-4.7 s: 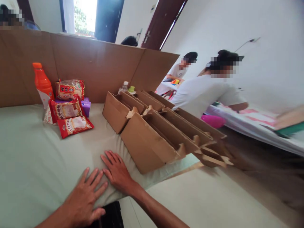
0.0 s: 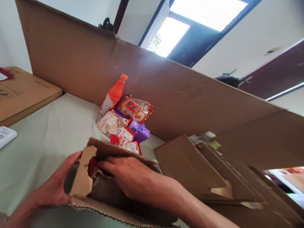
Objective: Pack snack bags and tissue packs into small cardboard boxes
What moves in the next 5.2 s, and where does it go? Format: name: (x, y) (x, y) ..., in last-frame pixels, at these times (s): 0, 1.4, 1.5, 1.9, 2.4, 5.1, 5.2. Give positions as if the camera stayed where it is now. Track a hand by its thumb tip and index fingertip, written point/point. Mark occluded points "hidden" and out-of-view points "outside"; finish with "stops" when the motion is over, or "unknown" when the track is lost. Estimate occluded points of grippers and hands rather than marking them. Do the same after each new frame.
small cardboard box: (116, 187) (115, 180) (116, 179) (115, 183) (111, 182) (46, 76) (46, 76)
small taped cardboard box: (188, 168) (188, 168) (188, 168) (188, 168) (188, 168) (181, 168) (178, 178)
red and brown snack bag: (97, 171) (123, 173) (123, 173) hidden hidden hidden hidden
left hand: (83, 201)/(83, 153) (88, 173)/(82, 145) (87, 172)/(81, 144) (88, 197)/(96, 163) (77, 209)/(93, 175) outside (130, 221)/(139, 200)
right hand: (117, 176)/(100, 173) (154, 198)/(175, 170) (154, 195)/(174, 165) outside/(142, 183) (144, 199)/(133, 174) (229, 193)/(218, 185) (239, 211)/(225, 200)

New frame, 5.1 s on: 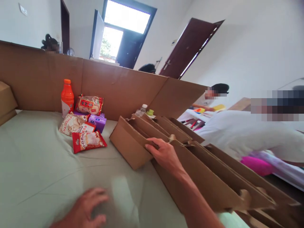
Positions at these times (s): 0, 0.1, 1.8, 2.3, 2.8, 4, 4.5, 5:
small taped cardboard box: (133, 142) (132, 151) (77, 164) (74, 161) (74, 160) (73, 163) (72, 162) (74, 158)
red and white snack bag: (89, 141) (89, 141) (86, 136) (83, 133) (125, 107) (68, 146) (65, 161) (64, 159)
left hand: (103, 221)/(110, 201) (92, 202)/(97, 181) (46, 184)/(45, 150) (48, 183)/(46, 148) (50, 183)/(44, 148) (50, 186)/(48, 150) (51, 186)/(48, 150) (48, 183)/(47, 148)
right hand: (146, 145)/(143, 143) (148, 154)/(145, 151) (101, 145)/(100, 142) (94, 142)/(94, 141) (124, 121)/(129, 124) (82, 148)/(86, 155) (85, 157)/(81, 167) (80, 158)/(71, 160)

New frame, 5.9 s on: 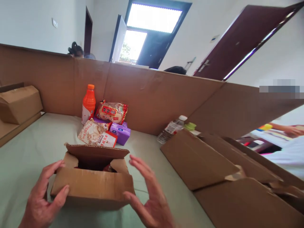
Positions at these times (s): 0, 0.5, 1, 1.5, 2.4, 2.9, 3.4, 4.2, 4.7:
small taped cardboard box: (94, 177) (97, 171) (89, 174) (58, 181) outside hidden hidden outside outside
small cardboard box with ragged edges: (242, 206) (242, 206) (242, 206) (242, 206) (242, 206) (242, 206) (198, 210) (117, 219) (106, 195)
left hand: (63, 181)/(60, 162) (66, 181)/(74, 161) (69, 210)/(78, 176) (57, 208)/(62, 177) outside (71, 169)/(72, 160) outside outside/(76, 169) (67, 214)/(70, 162)
right hand: (126, 188)/(131, 161) (124, 199)/(115, 173) (127, 194)/(116, 176) unknown

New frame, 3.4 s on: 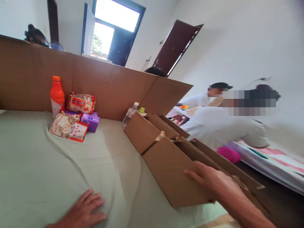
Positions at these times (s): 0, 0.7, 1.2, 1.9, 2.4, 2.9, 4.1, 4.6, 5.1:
small cardboard box with ragged edges: (114, 155) (63, 180) (67, 171) hidden hidden (61, 177) (53, 179) (34, 186) (37, 176)
cream snack pouch with orange trim: (69, 128) (69, 128) (69, 128) (83, 147) (84, 148) (117, 106) hidden (56, 172) (55, 176)
left hand: outside/(106, 216) (41, 215)/(44, 160) (36, 201)/(38, 156) unknown

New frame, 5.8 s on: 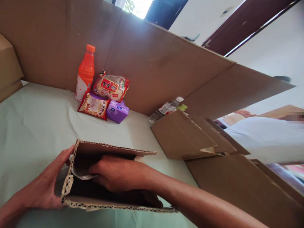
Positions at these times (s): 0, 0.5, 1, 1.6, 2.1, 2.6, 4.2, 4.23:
small cardboard box with ragged edges: (114, 179) (116, 185) (113, 178) (123, 178) (118, 180) (104, 176) hidden hidden
cream snack pouch with orange trim: (85, 172) (105, 182) (105, 182) hidden hidden hidden hidden hidden
left hand: (75, 197)/(75, 144) (71, 200)/(70, 149) (63, 198)/(72, 171) (74, 179)/(73, 155) (77, 176)/(91, 161) (74, 220)/(82, 190) (77, 143)/(76, 135) (81, 147)/(80, 138)
right hand: (98, 179)/(90, 182) (159, 178)/(143, 167) (160, 216)/(154, 181) (154, 192)/(167, 169) (145, 205)/(136, 170) (136, 168)/(123, 159) (92, 141)/(89, 136) (101, 139)/(98, 133)

